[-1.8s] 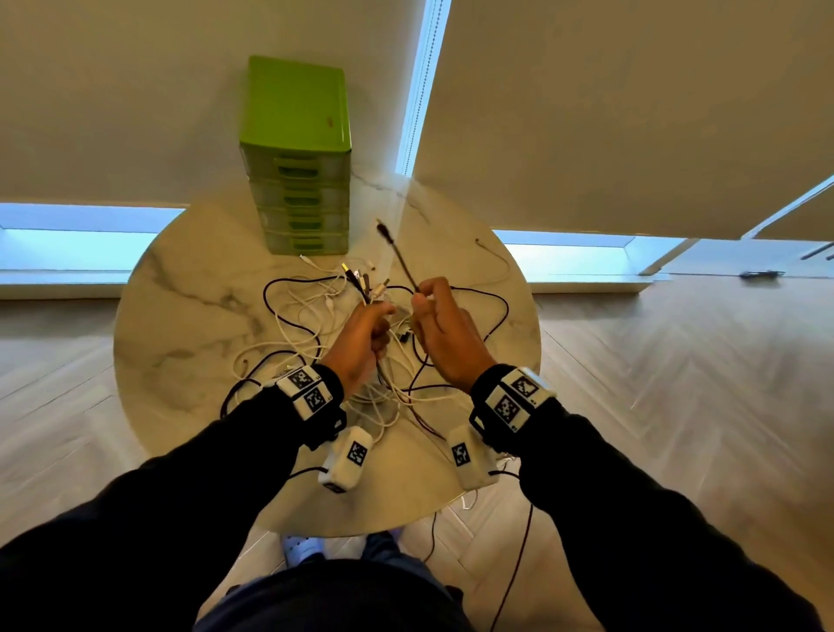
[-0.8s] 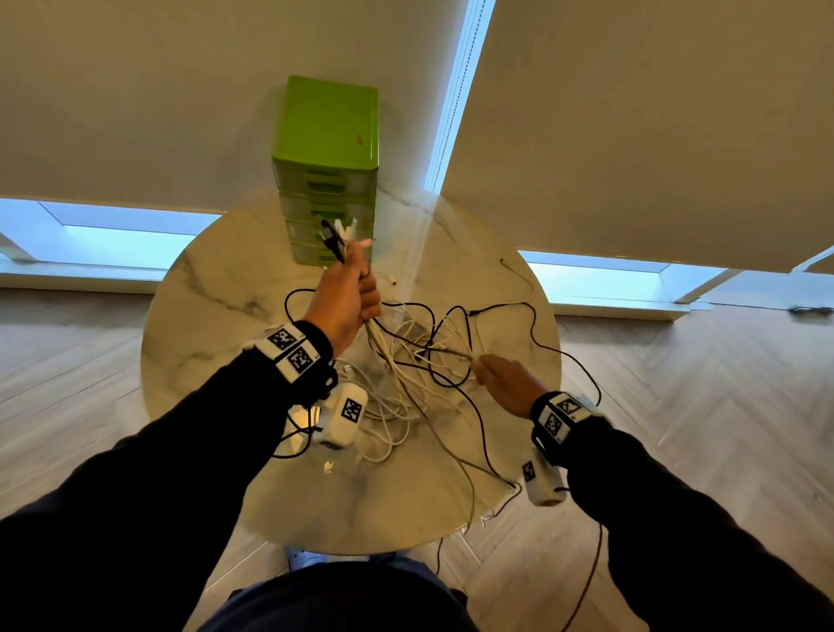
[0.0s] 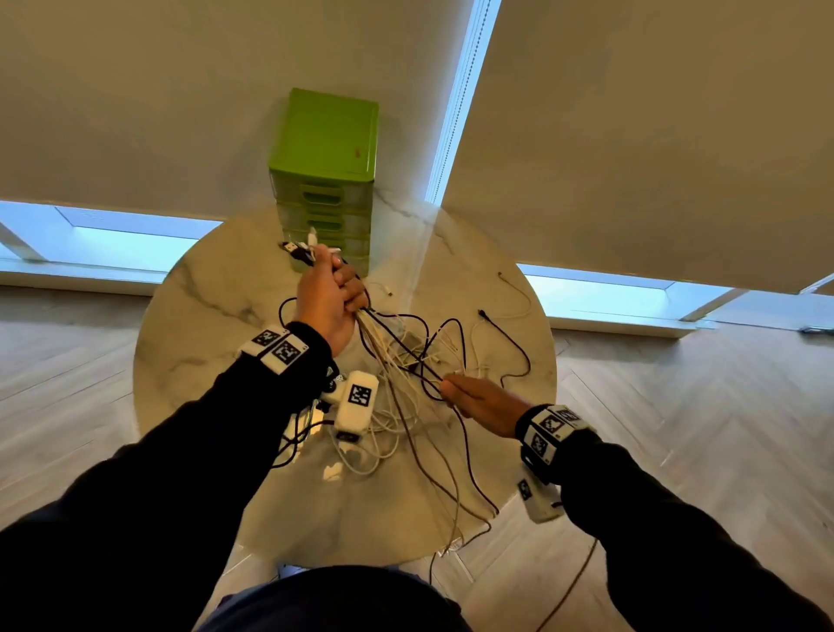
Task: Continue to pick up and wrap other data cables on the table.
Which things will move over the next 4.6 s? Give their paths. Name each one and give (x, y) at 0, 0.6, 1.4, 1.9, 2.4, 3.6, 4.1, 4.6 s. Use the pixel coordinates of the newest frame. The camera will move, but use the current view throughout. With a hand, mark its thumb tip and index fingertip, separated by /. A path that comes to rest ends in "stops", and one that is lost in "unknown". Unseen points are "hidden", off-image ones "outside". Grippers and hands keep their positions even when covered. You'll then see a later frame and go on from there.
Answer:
bundle of black and white data cables: (358, 313) (393, 339) (440, 340) (502, 391) (501, 417) (491, 391) (498, 371) (451, 352)
black data cable: (430, 369) (423, 369) (507, 346) (573, 440) (580, 412) (583, 462) hidden hidden
left hand: (317, 245)/(339, 263) (408, 276)/(416, 310) (460, 275)/(460, 285) (549, 336)/(538, 349) (539, 355)/(533, 382) (509, 325)/(508, 357) (516, 332)/(517, 330) (477, 295)/(461, 288)
right hand: (442, 384)/(451, 405) (404, 320)/(396, 326) (515, 337)/(513, 357) (599, 449)/(593, 464) (573, 427)/(560, 437) (544, 477)/(566, 440) (483, 413)/(515, 438) (452, 427)/(453, 410)

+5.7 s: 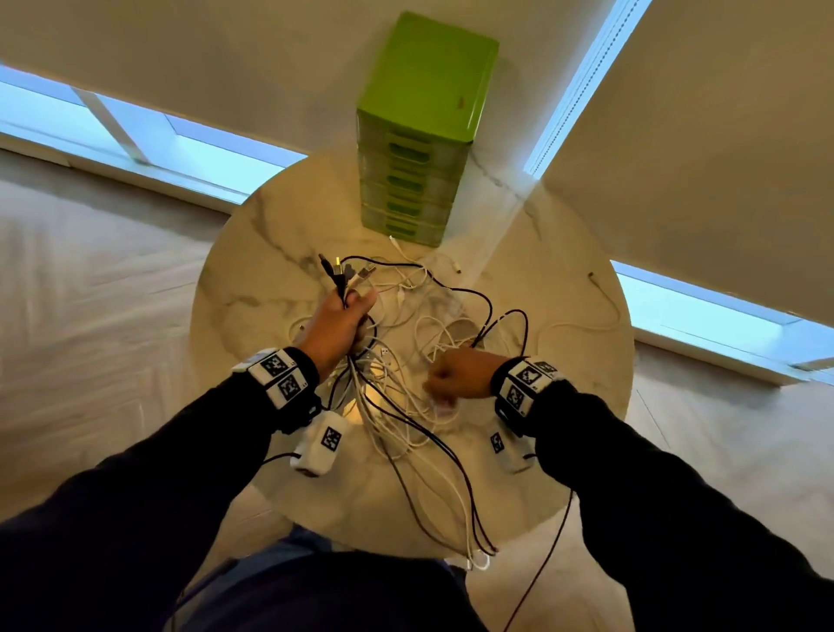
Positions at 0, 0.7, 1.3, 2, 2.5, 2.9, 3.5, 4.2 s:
bundle of black and white data cables: (354, 358) (332, 382) (358, 389) (394, 388) (404, 388) (399, 341) (385, 353) (353, 301)
white data cable: (424, 397) (388, 381) (415, 368) (419, 373) (423, 379) (443, 390) (447, 342) (462, 348)
left hand: (372, 295)/(350, 306) (363, 328)/(337, 342) (392, 338)/(373, 346) (424, 321)/(432, 333) (424, 317)/(439, 313) (394, 267)/(413, 258) (415, 273)/(413, 302) (347, 192)/(363, 216)
right hand: (428, 381)/(444, 395) (393, 374)/(397, 363) (423, 347)/(424, 356) (425, 341)/(419, 337) (424, 355)/(425, 364) (446, 393)/(447, 419) (452, 307)/(455, 324) (484, 361)/(485, 380)

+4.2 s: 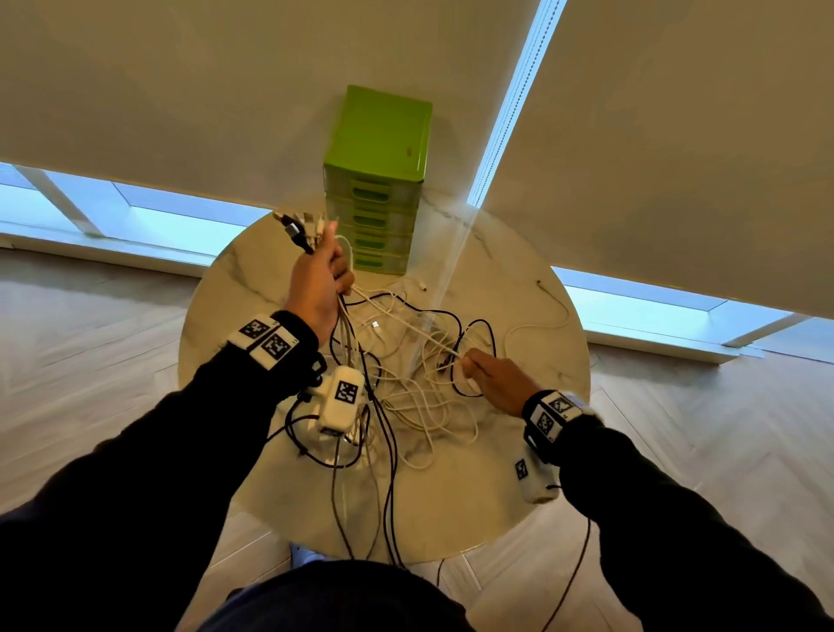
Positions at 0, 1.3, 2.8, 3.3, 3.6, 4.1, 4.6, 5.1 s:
bundle of black and white data cables: (344, 319) (365, 347) (537, 412) (528, 414) (537, 425) (508, 402) (548, 408) (539, 379)
white data cable: (443, 348) (438, 327) (591, 447) (641, 480) (602, 455) (620, 463) hidden hidden
left hand: (329, 227)/(346, 245) (380, 271)/(392, 274) (586, 347)/(587, 359) (573, 342)/(592, 348) (590, 358)/(595, 382) (547, 337)/(553, 361) (596, 352)/(601, 370) (559, 302)/(548, 310)
right hand: (462, 361)/(466, 378) (443, 294)/(448, 312) (596, 457)/(596, 454) (622, 490)/(617, 511) (581, 459)/(595, 434) (621, 464)/(617, 484) (493, 444)/(495, 433) (549, 456)/(567, 453)

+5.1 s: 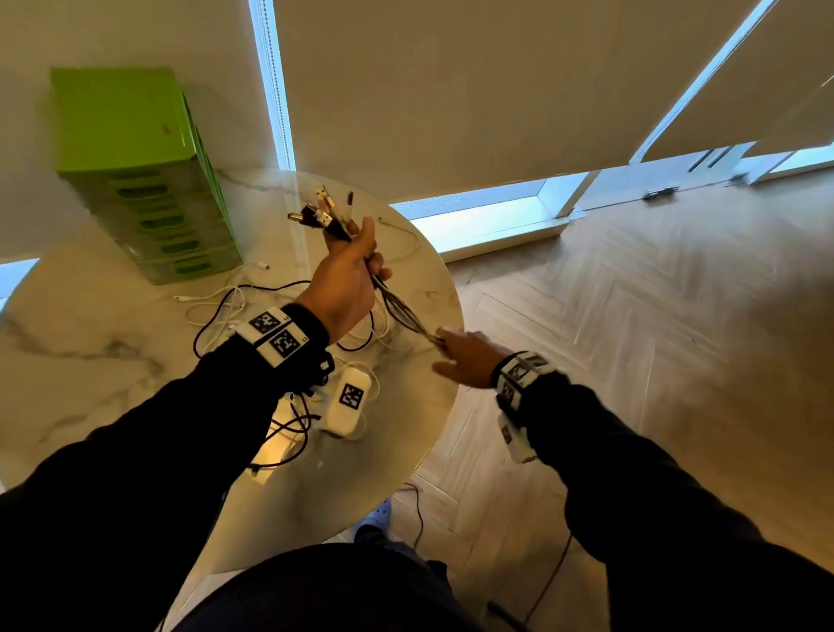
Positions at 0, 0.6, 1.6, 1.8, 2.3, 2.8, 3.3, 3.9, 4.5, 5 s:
bundle of black and white data cables: (391, 302) (278, 344) (236, 393) (237, 400) (227, 406) (201, 430) (227, 390) (242, 376) (198, 348) (223, 379)
white data cable: hidden hidden (265, 373) (264, 359) (289, 373) (261, 387) (245, 319) (255, 355) (279, 344) (243, 340)
left hand: (370, 225)/(361, 235) (252, 271)/(241, 282) (211, 335)/(203, 350) (221, 341)/(218, 351) (221, 353)/(217, 364) (211, 375)/(206, 385) (221, 343)/(211, 343) (213, 309)/(227, 304) (96, 277)/(111, 262) (185, 298)/(226, 327)
right hand: (434, 363)/(446, 354) (325, 434)/(332, 406) (274, 380)/(284, 370) (262, 367)/(275, 357) (284, 357)/(281, 365) (262, 387)/(270, 383) (228, 288)/(232, 296) (233, 331)/(239, 332) (300, 348)/(313, 360) (222, 316)/(232, 327)

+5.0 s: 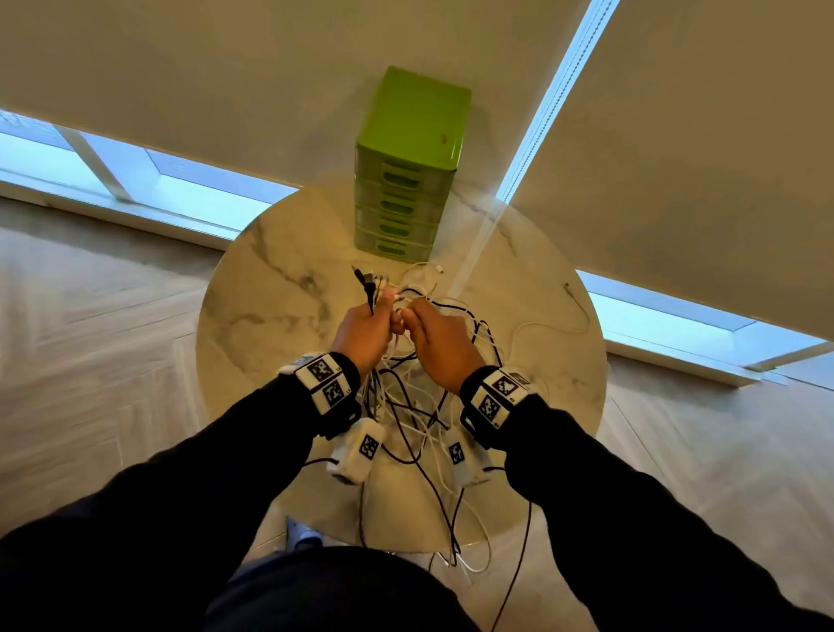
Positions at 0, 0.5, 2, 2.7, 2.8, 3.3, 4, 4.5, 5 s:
bundle of black and white data cables: (378, 362) (372, 327) (342, 339) (338, 333) (326, 319) (402, 340) (537, 414) (536, 427) (518, 406)
white data cable: (410, 339) (415, 349) (424, 297) (399, 318) (426, 318) (488, 284) (622, 424) (580, 425) (594, 476)
left hand: (390, 282)/(404, 321) (348, 246)/(373, 254) (359, 254)/(354, 238) (342, 244)/(352, 273) (320, 233)/(334, 257) (425, 259)/(430, 273) (601, 345)/(600, 363) (595, 375)/(589, 394) (563, 339)/(561, 366)
right hand: (407, 311)/(406, 323) (420, 358)/(426, 375) (433, 303)/(437, 317) (406, 323)/(413, 346) (431, 328)/(440, 352) (470, 331)/(485, 286) (623, 433)/(614, 439) (556, 443)/(582, 405) (576, 504)/(606, 472)

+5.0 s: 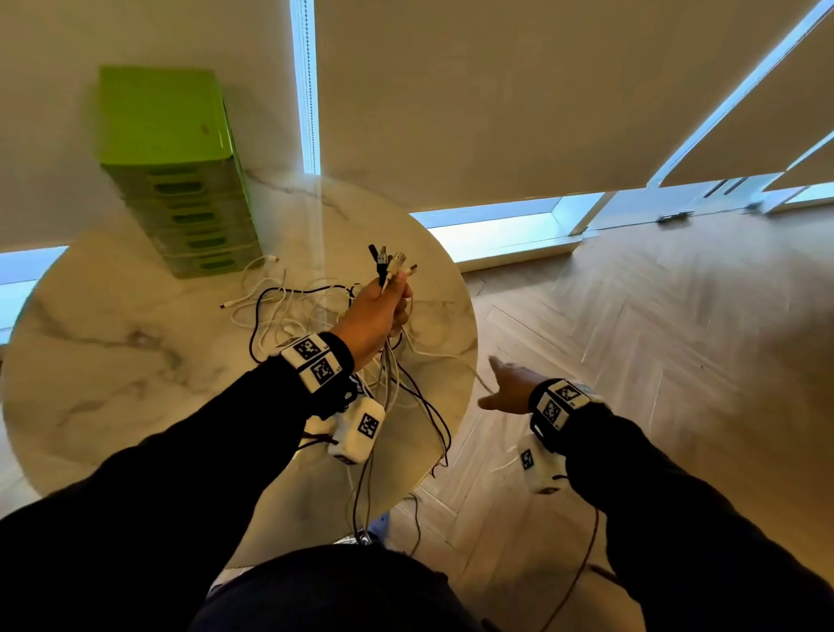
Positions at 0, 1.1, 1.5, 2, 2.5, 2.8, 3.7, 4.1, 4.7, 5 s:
bundle of black and white data cables: (390, 345) (402, 345) (385, 314) (320, 343) (295, 361) (303, 364) (289, 384) (291, 373) (292, 363) (285, 358)
white data cable: hidden hidden hidden hidden (368, 354) (360, 346) (317, 342) (311, 332) (297, 332) (286, 336)
left hand: (398, 271)/(406, 294) (412, 268)/(412, 308) (364, 254)/(359, 282) (327, 269)/(306, 279) (295, 306)/(281, 299) (309, 304)/(298, 285) (292, 325)/(287, 328) (291, 313)/(300, 320) (279, 280)/(275, 291) (248, 292)/(266, 286)
right hand: (478, 398)/(491, 361) (369, 390)/(366, 368) (431, 315)/(442, 330) (335, 421)/(349, 408) (380, 365)/(386, 377) (368, 367)/(373, 363) (318, 344)/(329, 351) (304, 336)/(310, 344) (291, 323)/(290, 335) (287, 337)/(295, 356)

